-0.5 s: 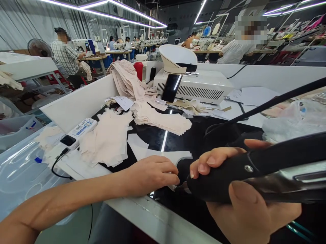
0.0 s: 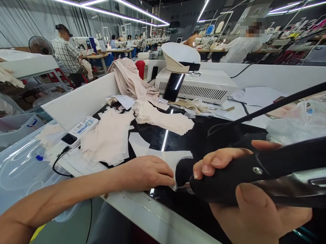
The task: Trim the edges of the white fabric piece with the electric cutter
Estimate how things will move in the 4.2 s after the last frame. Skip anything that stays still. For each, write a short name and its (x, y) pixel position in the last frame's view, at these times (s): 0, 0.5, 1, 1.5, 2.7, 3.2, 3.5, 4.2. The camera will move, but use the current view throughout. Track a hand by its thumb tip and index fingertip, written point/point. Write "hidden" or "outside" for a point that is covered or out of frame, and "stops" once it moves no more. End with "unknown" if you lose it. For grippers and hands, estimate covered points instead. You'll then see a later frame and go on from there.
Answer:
white fabric piece: (159, 157) (160, 157) (160, 157) (160, 157) (159, 157) (158, 157) (157, 157) (155, 166)
black electric cutter: (269, 175) (264, 175) (264, 171) (264, 170) (267, 170) (270, 169) (267, 165) outside
left hand: (167, 178)/(173, 186) (166, 178)/(172, 186) (167, 178)/(173, 186) (167, 180)/(173, 187) (164, 178)/(170, 187) (164, 178)/(170, 186) (164, 179)/(168, 185) (149, 186)/(157, 200)
right hand: (230, 167)/(251, 144) (227, 169)/(250, 144) (230, 164)/(249, 140) (231, 167)/(250, 141) (222, 159)/(244, 138) (221, 160)/(243, 140) (218, 155)/(241, 140) (259, 141)/(303, 131)

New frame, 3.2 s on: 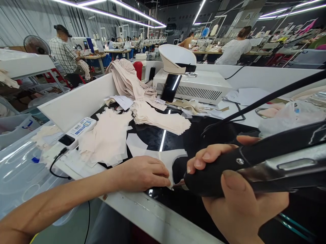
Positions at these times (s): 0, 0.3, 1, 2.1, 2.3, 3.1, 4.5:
white fabric piece: (156, 157) (155, 157) (154, 166) (148, 172) (148, 172) (148, 172) (161, 182)
black electric cutter: (260, 165) (258, 161) outside (288, 134) (291, 132) (287, 132) (269, 150)
left hand: (162, 177)/(168, 185) (163, 178)/(166, 184) (147, 186)/(155, 199) (177, 177)/(178, 169) (175, 177)/(177, 169) (177, 177)/(179, 170) (169, 172)/(167, 176)
right hand: (215, 157)/(236, 138) (213, 152)/(234, 139) (250, 139)/(289, 129) (230, 134)/(241, 129) (229, 132)/(246, 129) (226, 130)/(243, 130) (235, 138)/(261, 122)

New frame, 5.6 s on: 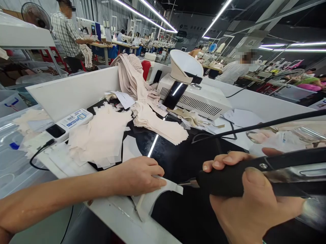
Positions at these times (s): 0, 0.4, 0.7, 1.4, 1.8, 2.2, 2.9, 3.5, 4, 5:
white fabric piece: (151, 191) (151, 192) (151, 191) (149, 175) (146, 172) (144, 168) (145, 169) (147, 169) (147, 174) (148, 173)
black electric cutter: (267, 178) (269, 183) (276, 188) (284, 208) (304, 227) (322, 234) (275, 183) (254, 164) (253, 176) (243, 161)
left hand: (162, 183)/(157, 184) (162, 182)/(160, 184) (162, 184)/(158, 184) (148, 178)/(159, 182) (143, 177)/(149, 185) (154, 206)/(156, 185) (157, 231)/(164, 189) (160, 233)/(165, 192) (162, 227)/(161, 192) (158, 226)/(160, 195)
right hand: (237, 155)/(262, 148) (232, 167)/(253, 154) (244, 170)/(268, 157) (238, 185)/(275, 174) (243, 195)/(273, 184) (243, 200)/(270, 185) (225, 160)/(251, 154) (207, 151)/(231, 143) (205, 159)/(231, 152) (200, 146)/(228, 138)

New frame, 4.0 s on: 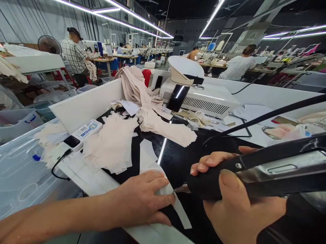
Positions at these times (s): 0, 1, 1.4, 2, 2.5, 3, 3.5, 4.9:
white fabric piece: (158, 178) (158, 177) (159, 176) (165, 180) (164, 184) (161, 183) (162, 182) (162, 186)
black electric cutter: (260, 171) (248, 157) (247, 149) (307, 184) outside outside outside (294, 211)
left hand: (179, 233)/(174, 197) (175, 233)/(174, 201) (176, 233)/(177, 196) (157, 187)/(154, 187) (165, 201)/(166, 210) (191, 225)/(183, 222) (188, 217)/(189, 217) (185, 215)/(192, 219)
right hand: (210, 158)/(237, 149) (205, 146)/(231, 137) (200, 143)/(226, 138) unknown

